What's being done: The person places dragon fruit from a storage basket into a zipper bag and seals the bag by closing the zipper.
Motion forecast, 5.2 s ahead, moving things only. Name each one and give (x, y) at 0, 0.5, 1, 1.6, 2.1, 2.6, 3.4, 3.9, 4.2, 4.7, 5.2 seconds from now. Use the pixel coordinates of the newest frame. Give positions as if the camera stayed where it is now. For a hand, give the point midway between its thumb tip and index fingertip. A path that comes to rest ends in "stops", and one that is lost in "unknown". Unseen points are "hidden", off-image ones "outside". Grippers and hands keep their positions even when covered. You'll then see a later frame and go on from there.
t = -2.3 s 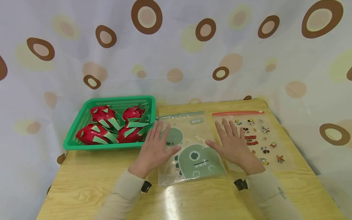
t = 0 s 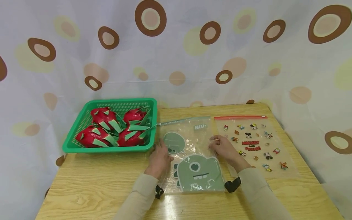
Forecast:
clear zipper bag with green monster print: (190, 154) (194, 153) (200, 148) (201, 138) (205, 129) (208, 126) (210, 123) (203, 122) (194, 118) (184, 124) (184, 136)
left hand: (171, 146) (173, 144) (179, 137) (179, 128) (177, 118) (178, 116) (179, 106) (197, 105) (196, 104) (186, 110) (181, 120)
right hand: (213, 140) (217, 141) (224, 138) (227, 131) (234, 128) (238, 121) (235, 119) (222, 126) (209, 133) (195, 145) (195, 131)

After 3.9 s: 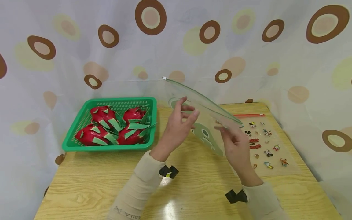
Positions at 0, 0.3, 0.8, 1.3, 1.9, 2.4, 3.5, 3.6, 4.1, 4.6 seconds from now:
clear zipper bag with green monster print: (202, 120) (194, 116) (184, 122) (183, 134) (184, 139) (190, 138) (194, 139) (194, 140) (194, 143) (193, 143)
left hand: (196, 104) (195, 103) (186, 108) (181, 118) (186, 126) (177, 126) (171, 133) (171, 134) (175, 133) (158, 125)
right hand: (221, 125) (209, 131) (194, 143) (194, 129) (184, 132) (198, 127) (220, 120) (220, 121) (214, 123) (208, 123)

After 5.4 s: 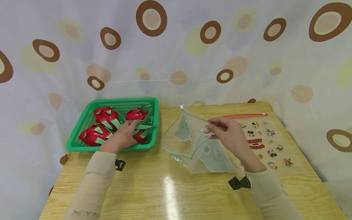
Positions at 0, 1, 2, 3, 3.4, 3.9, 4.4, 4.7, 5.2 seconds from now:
red dragon fruit: (135, 135) (136, 134) (134, 133) (134, 126) (136, 125) (141, 125) (151, 125) (161, 127) (174, 131)
left hand: (145, 131) (148, 131) (145, 129) (140, 119) (141, 118) (141, 120) (149, 121) (159, 125) (172, 126)
right hand: (210, 124) (210, 125) (211, 126) (211, 125) (210, 125) (209, 124) (207, 124) (205, 125) (202, 126)

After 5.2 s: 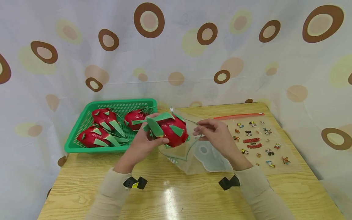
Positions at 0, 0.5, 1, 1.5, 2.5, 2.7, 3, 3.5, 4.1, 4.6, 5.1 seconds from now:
clear zipper bag with green monster print: (194, 147) (195, 151) (195, 152) (193, 150) (193, 152) (193, 152) (193, 152) (194, 152) (189, 146) (192, 140) (196, 133)
red dragon fruit: (172, 130) (175, 133) (174, 134) (176, 142) (175, 146) (176, 146) (176, 146) (179, 145) (186, 146) (192, 151) (197, 152)
left hand: (170, 125) (176, 132) (175, 135) (177, 137) (177, 139) (173, 136) (169, 146) (166, 142) (169, 130) (175, 122) (179, 109)
right hand: (200, 126) (196, 125) (195, 127) (194, 126) (192, 129) (193, 129) (194, 128) (199, 125) (208, 118) (215, 110) (225, 98)

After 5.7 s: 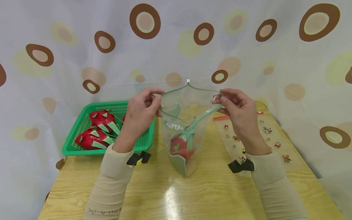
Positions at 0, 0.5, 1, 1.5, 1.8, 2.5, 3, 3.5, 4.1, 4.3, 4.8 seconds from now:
clear zipper bag with green monster print: (186, 130) (181, 129) stops
red dragon fruit: (125, 120) (125, 120) (125, 120) (125, 120) (125, 120) (133, 122) (132, 125) (135, 126) (136, 126) (136, 126) (133, 123)
left hand: (169, 96) (167, 98) (156, 101) (143, 107) (142, 109) (143, 115) (141, 122) (143, 124) (144, 124) (143, 123) (140, 118)
right hand: (222, 96) (217, 100) (216, 102) (214, 102) (214, 102) (212, 103) stops

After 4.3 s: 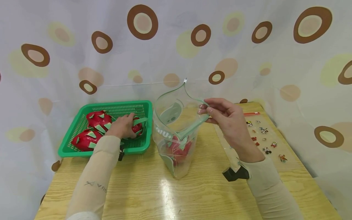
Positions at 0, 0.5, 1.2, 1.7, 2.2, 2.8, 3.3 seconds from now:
red dragon fruit: (134, 126) (131, 122) (129, 113) (127, 106) (130, 96) (133, 84) hidden
left hand: (141, 124) (138, 119) (132, 108) (128, 100) (128, 89) (129, 77) unknown

